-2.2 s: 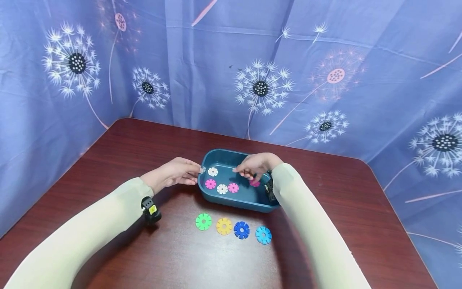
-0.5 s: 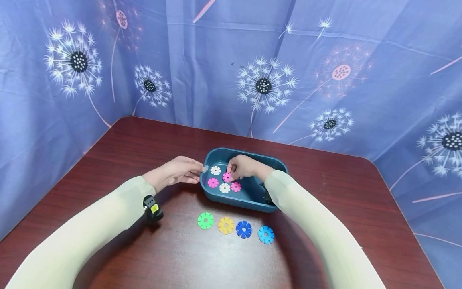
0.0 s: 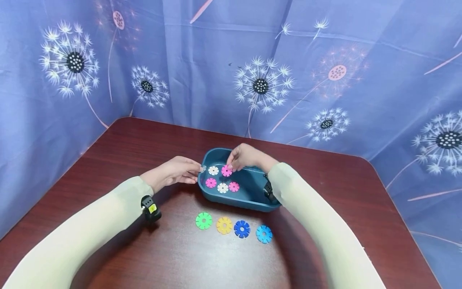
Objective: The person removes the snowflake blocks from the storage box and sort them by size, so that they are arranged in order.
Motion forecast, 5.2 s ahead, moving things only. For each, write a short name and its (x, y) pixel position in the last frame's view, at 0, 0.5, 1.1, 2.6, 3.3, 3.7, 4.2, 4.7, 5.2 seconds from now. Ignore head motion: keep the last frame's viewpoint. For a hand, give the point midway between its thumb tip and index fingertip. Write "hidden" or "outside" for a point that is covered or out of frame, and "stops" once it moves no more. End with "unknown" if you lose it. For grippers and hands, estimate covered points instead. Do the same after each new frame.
small pink snowflake block: (227, 171) (250, 162) (280, 200) (285, 238) stops
right hand: (230, 167) (254, 157) (285, 198) (291, 236) (296, 204) (271, 170) (246, 174) (237, 185) (236, 185)

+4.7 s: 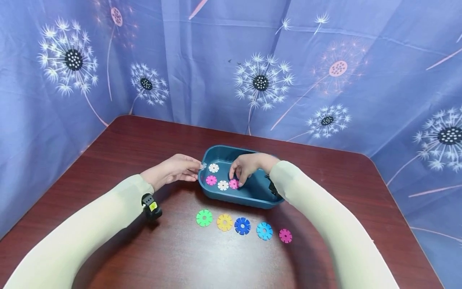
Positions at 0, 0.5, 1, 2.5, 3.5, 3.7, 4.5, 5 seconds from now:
small pink snowflake block: (234, 184) (234, 183) (231, 177) (296, 213) (306, 236) stops
right hand: (237, 182) (236, 183) (234, 177) (301, 211) (311, 234) (310, 235) (310, 232) (288, 170)

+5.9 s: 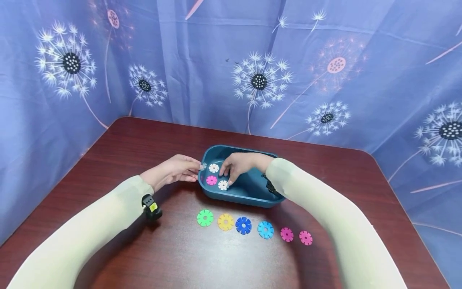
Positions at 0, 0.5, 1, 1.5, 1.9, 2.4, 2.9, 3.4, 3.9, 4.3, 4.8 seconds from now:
small white snowflake block: (223, 185) (223, 184) (227, 178) (247, 174) (280, 189) (314, 221) (326, 237) (323, 241) (320, 239) stops
right hand: (226, 179) (224, 184) (230, 174) (252, 170) (286, 185) (318, 217) (331, 233) (328, 234) (324, 234) (324, 228) (284, 168)

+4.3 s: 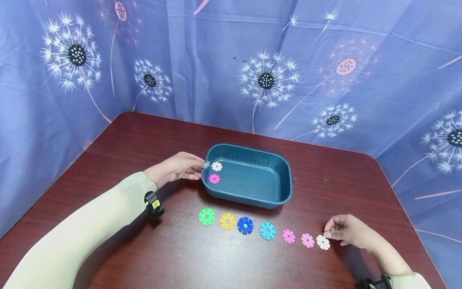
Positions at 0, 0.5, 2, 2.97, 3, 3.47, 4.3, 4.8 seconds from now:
small bright pink snowflake block: (214, 179) (214, 179) (215, 178) (279, 176) (283, 178) (320, 214) (344, 243) (344, 242)
right hand: (327, 231) (289, 169) (218, 178) (284, 172) (288, 175) (326, 213) (354, 242) (350, 241)

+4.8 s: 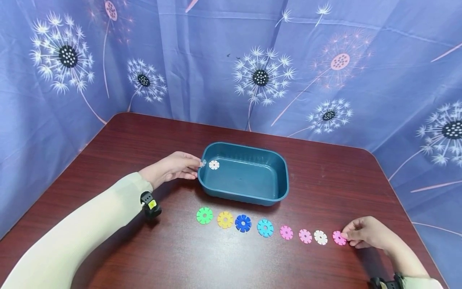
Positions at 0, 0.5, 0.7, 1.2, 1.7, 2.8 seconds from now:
small white snowflake block: (214, 165) (214, 165) (214, 165) (214, 165) (214, 165) (228, 159)

